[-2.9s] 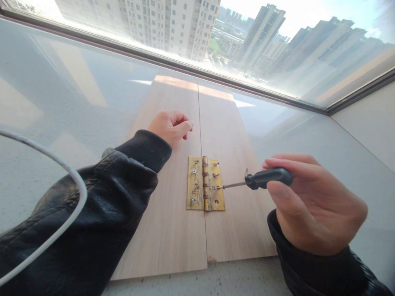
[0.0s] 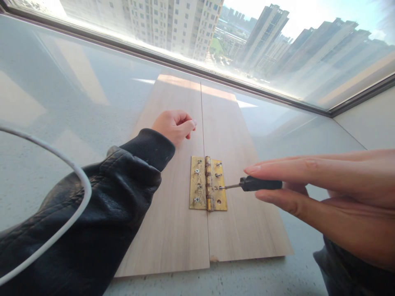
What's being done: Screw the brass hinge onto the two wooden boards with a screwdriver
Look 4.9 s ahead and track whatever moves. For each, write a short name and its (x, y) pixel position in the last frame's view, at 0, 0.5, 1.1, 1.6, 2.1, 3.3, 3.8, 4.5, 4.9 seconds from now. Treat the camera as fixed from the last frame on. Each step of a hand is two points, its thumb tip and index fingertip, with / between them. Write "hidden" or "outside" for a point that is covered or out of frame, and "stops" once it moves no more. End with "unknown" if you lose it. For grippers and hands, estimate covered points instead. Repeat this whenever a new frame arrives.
black-handled screwdriver: (253, 183) (261, 179) (255, 187) (253, 181) (258, 183) (257, 184) (255, 174) (252, 183) (251, 182)
right hand: (263, 195)/(258, 183) (258, 183)/(284, 184) (266, 193)/(254, 180) (248, 172)/(293, 194) (264, 192)/(259, 183) (265, 188)/(265, 179) (257, 180)/(254, 163) (256, 185)/(309, 202) (249, 174)/(287, 193)

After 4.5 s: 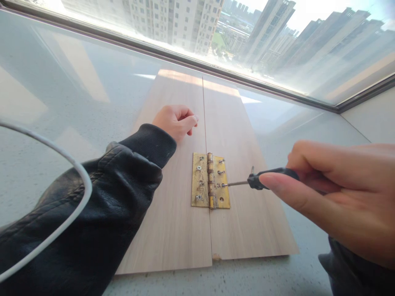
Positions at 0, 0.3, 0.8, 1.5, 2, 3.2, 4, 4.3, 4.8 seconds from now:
black-handled screwdriver: (258, 180) (257, 180) (258, 178) (260, 177) (259, 177) (258, 177) (263, 181) (263, 186) (263, 181)
right hand: (263, 182)/(321, 201) (255, 171)/(296, 191) (259, 190)/(250, 179) (251, 183)/(260, 181) (258, 187)/(253, 179) (253, 185)/(249, 173) (252, 184)/(255, 180) (258, 190)/(253, 188) (254, 191)/(256, 179)

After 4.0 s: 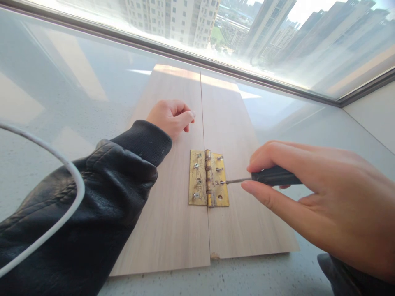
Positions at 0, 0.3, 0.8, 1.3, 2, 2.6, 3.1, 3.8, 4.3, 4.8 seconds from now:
right hand: (251, 181)/(254, 176) (257, 187)/(252, 185) (254, 188)/(256, 176) (254, 188)/(261, 184) (264, 184)/(261, 181) (254, 190)/(251, 174) unknown

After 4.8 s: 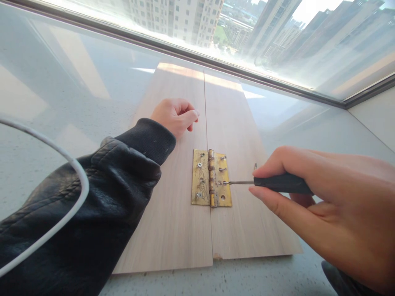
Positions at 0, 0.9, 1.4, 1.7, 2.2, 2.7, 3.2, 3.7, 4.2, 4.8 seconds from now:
black-handled screwdriver: (268, 183) (268, 174) (263, 177) (261, 174) (262, 165) (266, 170) (261, 167) (259, 177) (256, 172) (259, 171)
small metal screw: (223, 183) (224, 183) (229, 184) (237, 185) (241, 193) (243, 193) (238, 190) (240, 192) (237, 190) (237, 189)
left hand: (196, 113)/(196, 122) (196, 113)/(196, 122) (197, 113)/(195, 123) (198, 112)/(195, 121) (189, 144)/(162, 161) (189, 155)/(165, 169) stops
right hand: (257, 188)/(266, 182) (253, 177)/(262, 179) (262, 188)/(252, 181) (260, 179)/(252, 177) (252, 171)/(243, 159) (272, 180)/(250, 169) (253, 172)/(257, 177) (263, 186)/(247, 180) (252, 178)/(252, 173) (259, 178)/(256, 171)

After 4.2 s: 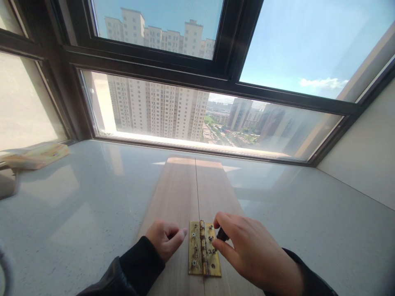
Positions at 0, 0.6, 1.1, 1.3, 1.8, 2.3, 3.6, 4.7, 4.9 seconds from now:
right hand: (219, 241)/(220, 238) (223, 241)/(222, 236) (218, 238)/(224, 240) (217, 234)/(227, 237) (226, 245)/(214, 235) (218, 236)/(224, 240) (218, 247)/(216, 238) (229, 248)/(217, 242) (227, 243)/(222, 242)

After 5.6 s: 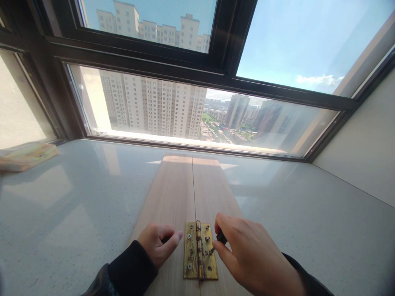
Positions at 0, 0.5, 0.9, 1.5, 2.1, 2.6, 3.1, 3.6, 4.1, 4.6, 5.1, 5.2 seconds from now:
right hand: (220, 241)/(219, 240) (216, 241)/(212, 239) (216, 239)/(219, 243) (230, 250)/(219, 244) (220, 247)/(223, 246) (217, 244)/(218, 233) (223, 247)/(215, 249) (222, 244)/(218, 245) (227, 245)/(213, 223) (222, 246)/(209, 240) (220, 238)/(219, 243) (219, 236)/(218, 243)

